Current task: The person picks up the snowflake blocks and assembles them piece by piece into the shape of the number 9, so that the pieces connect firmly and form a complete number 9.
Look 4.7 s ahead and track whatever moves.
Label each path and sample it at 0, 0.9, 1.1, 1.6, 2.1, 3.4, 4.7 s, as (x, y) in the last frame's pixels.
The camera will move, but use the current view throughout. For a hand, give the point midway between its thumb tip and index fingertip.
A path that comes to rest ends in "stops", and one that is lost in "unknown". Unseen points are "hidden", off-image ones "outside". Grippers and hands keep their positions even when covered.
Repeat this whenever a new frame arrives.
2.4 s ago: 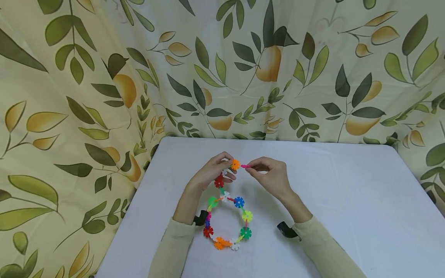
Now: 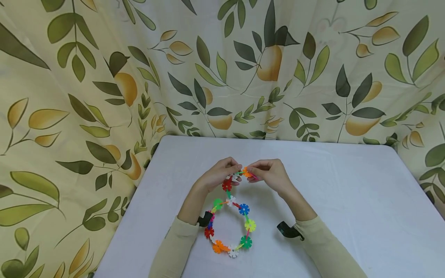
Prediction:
multicolored snowflake block assembly: (231, 215) (230, 214) (230, 214) (230, 215) (230, 210) (227, 170) (253, 151)
pink snowflake block: (252, 178) (253, 178) (253, 178) (254, 178) (257, 177) (267, 165) (266, 185)
left hand: (248, 168) (236, 176) (233, 185) (221, 217) (221, 211) (208, 177) (237, 133)
right hand: (255, 168) (256, 168) (256, 169) (256, 168) (259, 167) (278, 156) (283, 185)

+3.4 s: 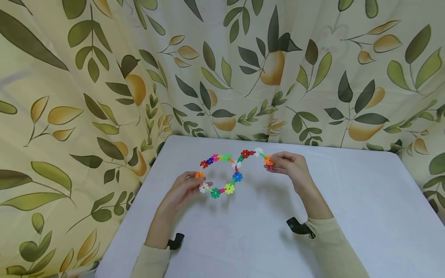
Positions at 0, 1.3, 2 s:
multicolored snowflake block assembly: (228, 170) (254, 153) (263, 159)
pink snowflake block: (268, 167) (266, 186) (258, 191)
left hand: (209, 176) (239, 135) (254, 138)
right hand: (279, 158) (282, 187) (275, 195)

